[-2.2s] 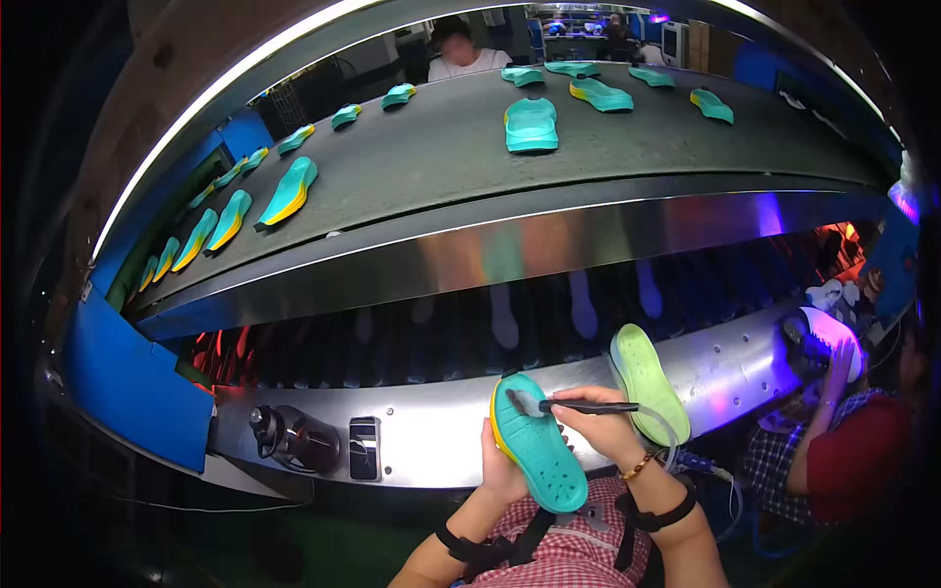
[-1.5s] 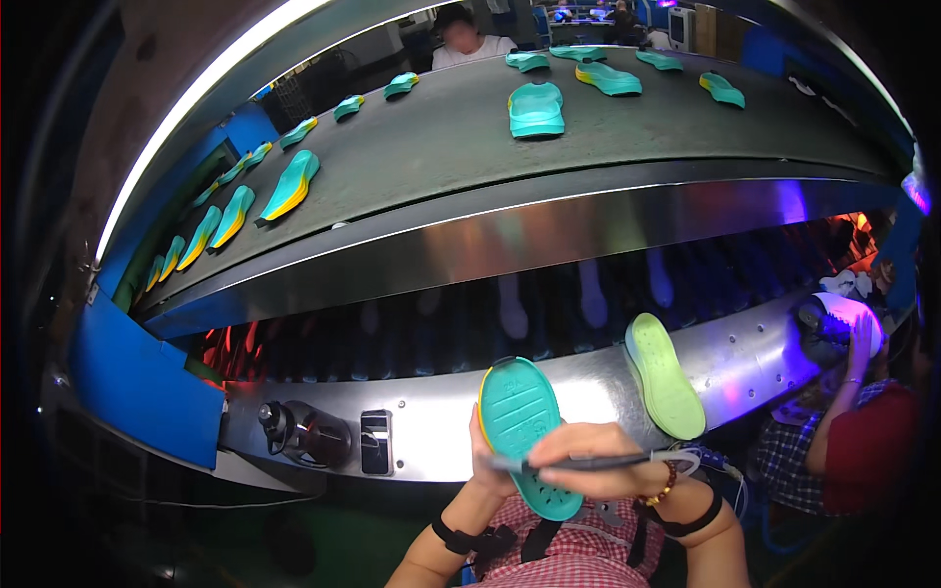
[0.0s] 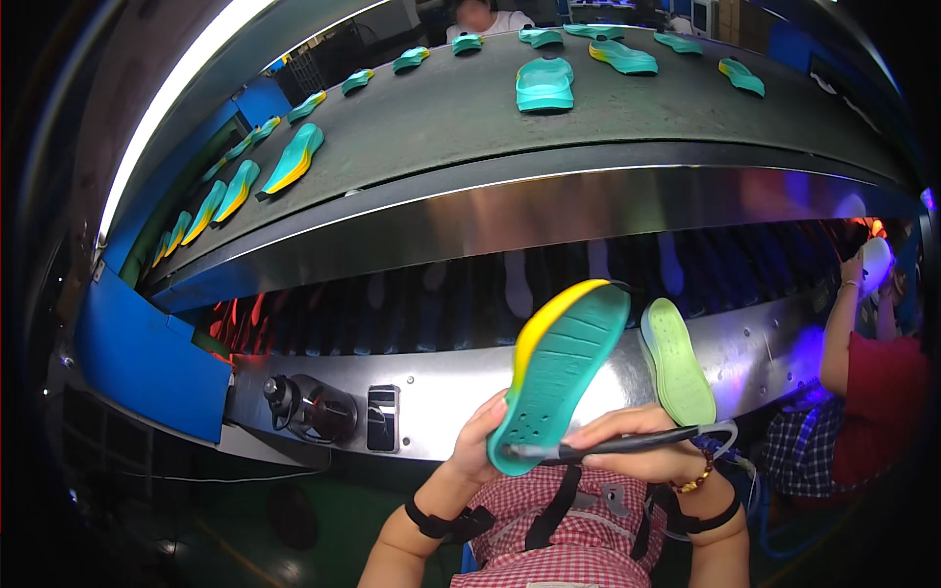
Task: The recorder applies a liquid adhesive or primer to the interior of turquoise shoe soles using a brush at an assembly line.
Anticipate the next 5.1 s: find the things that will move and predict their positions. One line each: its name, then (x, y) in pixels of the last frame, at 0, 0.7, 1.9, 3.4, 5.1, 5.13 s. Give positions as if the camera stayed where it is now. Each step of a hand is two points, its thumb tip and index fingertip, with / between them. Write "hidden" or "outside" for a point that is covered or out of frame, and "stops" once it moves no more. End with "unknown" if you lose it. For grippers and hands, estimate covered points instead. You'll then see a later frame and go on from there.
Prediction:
black-handled glue brush: (603, 445) (628, 459) (597, 440) (630, 430) (678, 407) (685, 395)
turquoise and yellow shoe sole: (559, 375) (565, 434) (525, 412) (548, 333) (573, 317) (564, 291)
left hand: (492, 398)/(540, 383) (526, 421)/(554, 420) (456, 384)/(535, 355) (488, 366)/(544, 338) (521, 333)/(557, 315) (504, 306)/(547, 288)
right hand: (590, 465)/(575, 443) (630, 476)/(606, 466) (586, 445)/(579, 429) (619, 447)/(606, 431) (678, 422)/(665, 406) (686, 410)/(673, 393)

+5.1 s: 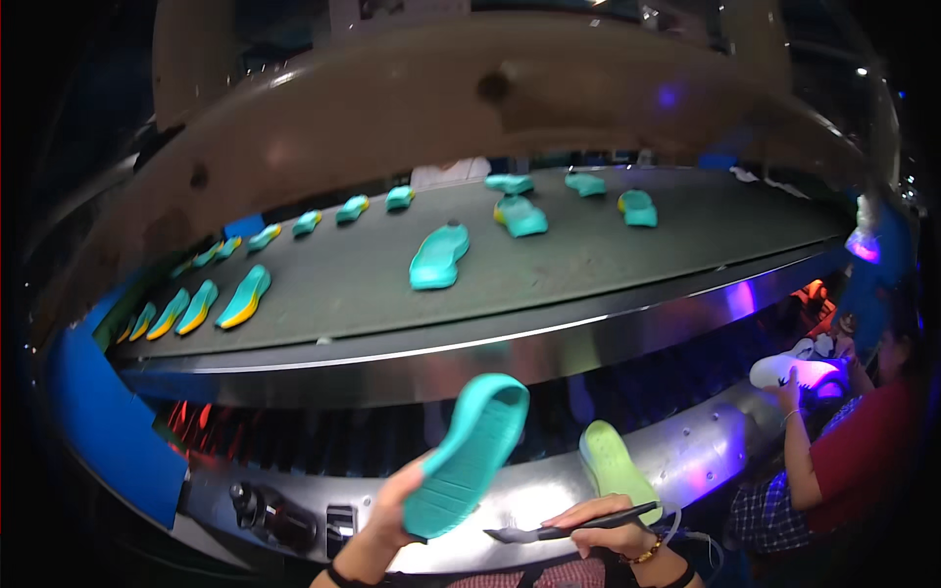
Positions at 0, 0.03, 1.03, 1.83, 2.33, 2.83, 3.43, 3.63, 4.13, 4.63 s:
black-handled glue brush: (573, 526) (582, 515) (603, 491) (552, 491) (552, 545) (548, 538) (559, 547) (567, 526) (570, 526) (588, 542)
turquoise and yellow shoe sole: (468, 456) (456, 436) (328, 280) stops
turquoise and yellow shoe sole: (438, 256) (438, 256) (409, 340) (516, 529) (486, 519) (489, 513) (455, 492) (460, 490) (531, 481) (545, 520)
left hand: (419, 469)/(456, 454) (401, 448)/(443, 433) (369, 372)/(357, 350) (465, 507)/(520, 497) (438, 498)/(490, 486) (428, 493)/(489, 474) (376, 490)/(451, 458) (385, 485)/(458, 456) (475, 505)/(513, 497) (512, 521)/(529, 524)
right hand: (576, 539)/(559, 527) (584, 527)/(569, 515) (598, 490)/(593, 479) (537, 499)/(533, 489) (543, 554)/(531, 543) (544, 544)/(532, 532) (557, 558)/(545, 546) (563, 543)/(553, 530) (563, 552)/(547, 538) (587, 553)/(568, 550)

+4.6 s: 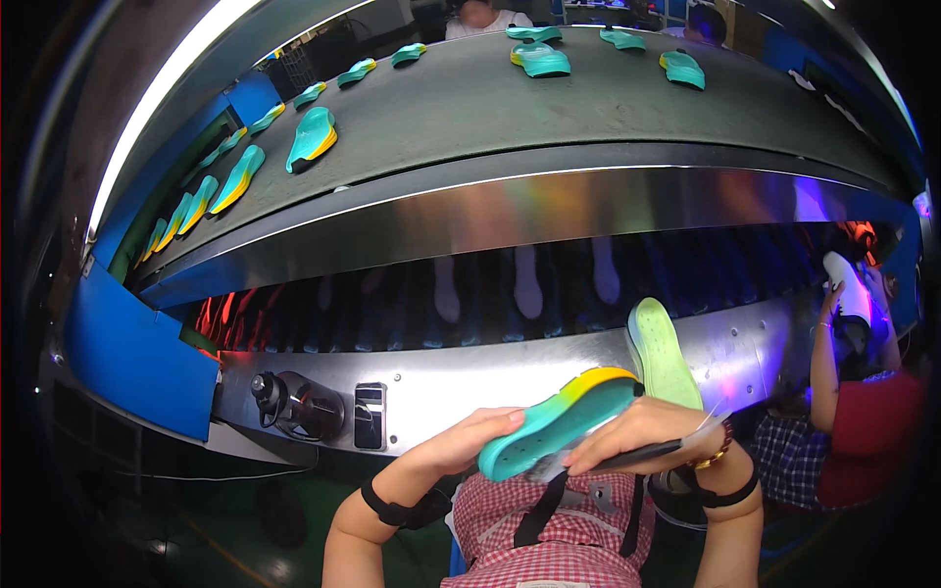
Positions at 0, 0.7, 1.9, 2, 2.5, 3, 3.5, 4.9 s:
black-handled glue brush: (606, 460) (628, 465) (609, 444) (605, 455) (599, 450) (610, 447) (626, 460) (654, 362)
turquoise and yellow shoe sole: (560, 422) (509, 414) (495, 390) (493, 390) (527, 365) (537, 349) (602, 403) (586, 384)
left hand: (522, 417)/(544, 419) (436, 374)/(502, 376) (420, 377)/(499, 348) (421, 375)/(500, 347) (482, 392)/(536, 363) (487, 380)/(534, 353) (563, 394)/(593, 390) (564, 387)/(584, 374)
right hand: (602, 473)/(581, 466) (616, 479)/(604, 461) (596, 476)/(582, 458) (592, 473)/(580, 454) (588, 462)/(578, 447) (602, 455)/(590, 437) (622, 470)/(607, 462) (645, 367)/(643, 353)

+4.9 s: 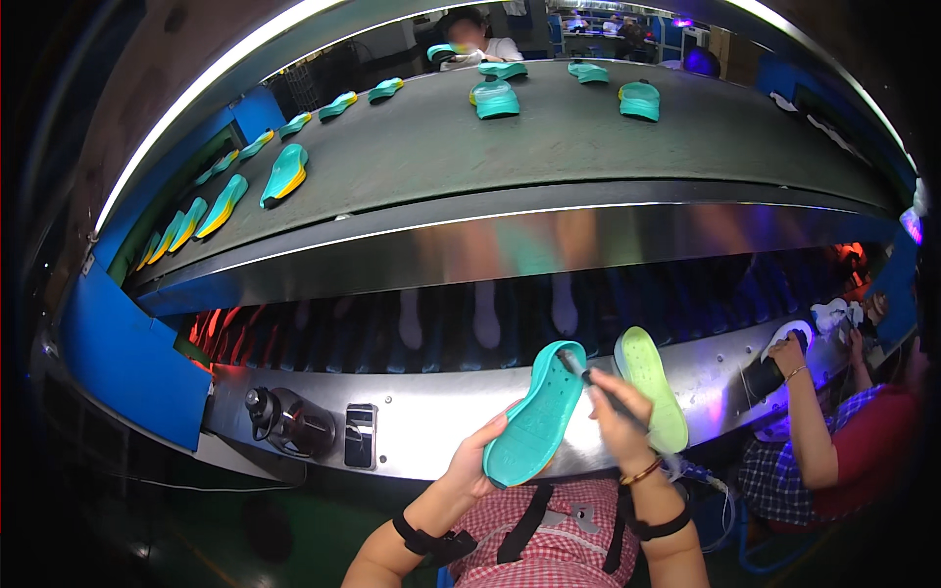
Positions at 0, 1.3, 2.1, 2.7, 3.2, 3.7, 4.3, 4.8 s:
black-handled glue brush: (603, 392) (622, 428) (657, 404) (587, 399) (577, 462) (576, 450) (589, 466) (588, 466)
turquoise and yellow shoe sole: (537, 413) (342, 162) stops
turquoise and yellow shoe sole: (494, 100) (491, 98) (484, 350) (547, 439) (511, 427) (523, 426) (479, 398) (527, 381)
left hand: (506, 416)/(532, 403) (480, 147)/(466, 104) (428, 398)/(486, 362) (496, 408)/(558, 404) (461, 399)/(523, 393) (467, 391)/(534, 383) (399, 395)/(480, 361) (478, 413)/(525, 394)
right hand: (593, 398)/(591, 383) (622, 427)/(619, 417) (648, 408)/(648, 393) (574, 404)/(571, 394) (566, 477)/(557, 463) (567, 465)/(555, 448) (578, 482)/(565, 468) (577, 482)/(564, 466)

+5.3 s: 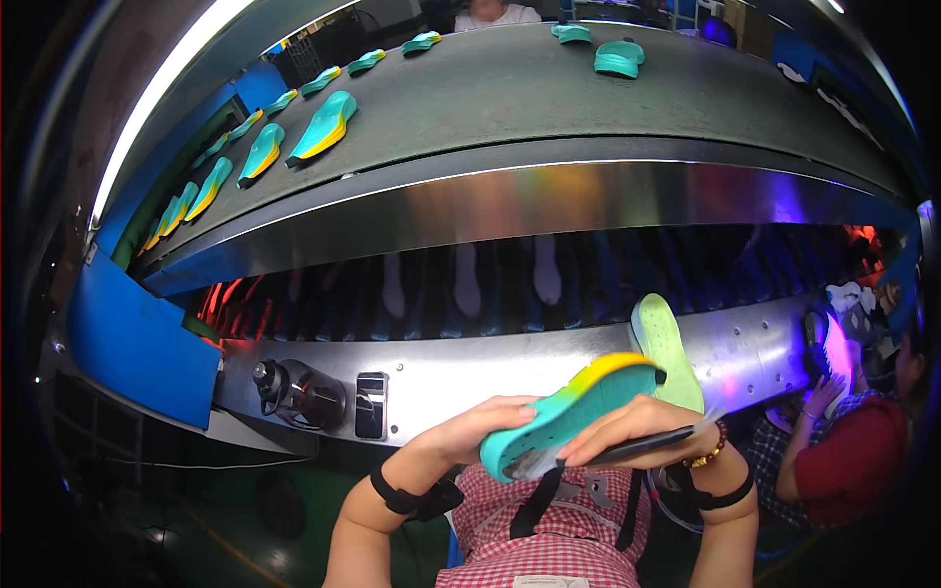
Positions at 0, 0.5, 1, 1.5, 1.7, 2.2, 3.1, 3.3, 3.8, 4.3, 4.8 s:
black-handled glue brush: (603, 453) (624, 420) (602, 409) (583, 438) (608, 437) (611, 412) (622, 453) (621, 449) (649, 437) (658, 373) (706, 389)
turquoise and yellow shoe sole: (570, 415) (541, 413) (516, 401) (513, 398) (500, 382) (528, 348) (538, 327) (597, 364) (593, 403) (575, 382) (535, 294)
left hand: (529, 404)/(562, 406) (488, 391)/(526, 400) (468, 366)/(545, 360) (455, 372)/(539, 353) (437, 364)/(520, 335) (474, 380)/(534, 342) (478, 353)/(546, 324) (546, 366)/(591, 364) (575, 391)/(597, 392) (545, 373)/(580, 379) (482, 292)/(536, 289)
right hand: (599, 473)/(578, 462) (617, 440)/(605, 420) (584, 420)/(578, 400) (568, 448)/(561, 430) (596, 454)/(587, 431) (607, 422)/(598, 403) (611, 475)/(598, 460) (614, 462)/(598, 446) (652, 446)/(630, 442) (646, 382)/(637, 368) (718, 393)/(704, 377)

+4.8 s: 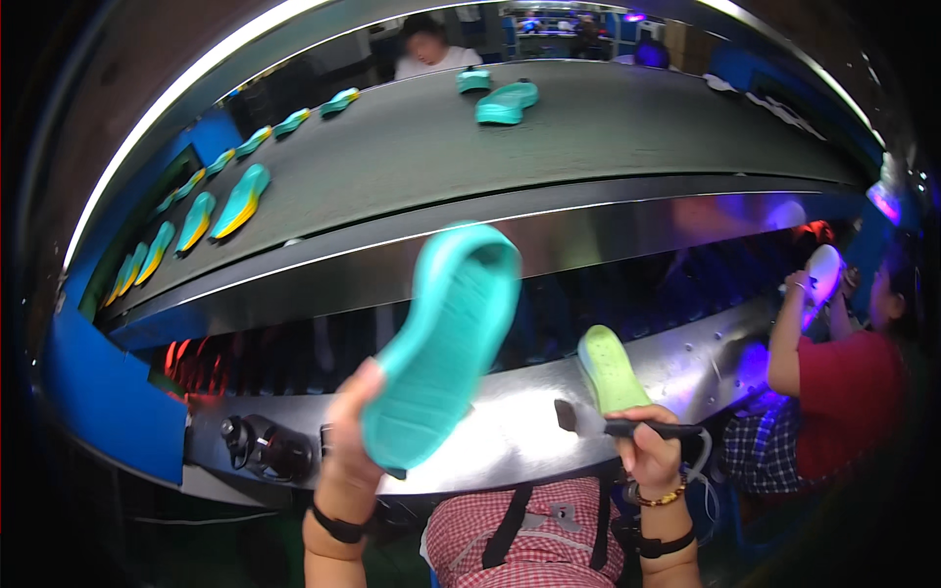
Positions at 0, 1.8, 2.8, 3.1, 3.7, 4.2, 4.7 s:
black-handled glue brush: (628, 428) (610, 404) (527, 431) (540, 431) (532, 474) (545, 455) (544, 477)
turquoise and yellow shoe sole: (440, 347) (307, 169) stops
turquoise and yellow shoe sole: (506, 103) (481, 433) (488, 449) (493, 447) (418, 432) (414, 417) (519, 417)
left hand: (365, 358)/(426, 347) (443, 428)/(498, 421) (433, 426)/(495, 408) (439, 423)/(497, 405) (359, 437)/(434, 398) (353, 430)/(433, 389) (464, 432)/(502, 419)
right hand: (641, 431)/(625, 415) (602, 410)/(597, 395) (515, 448)/(505, 429) (533, 451)/(523, 433) (532, 489)/(516, 474) (545, 470)/(529, 456) (543, 496)/(522, 483)

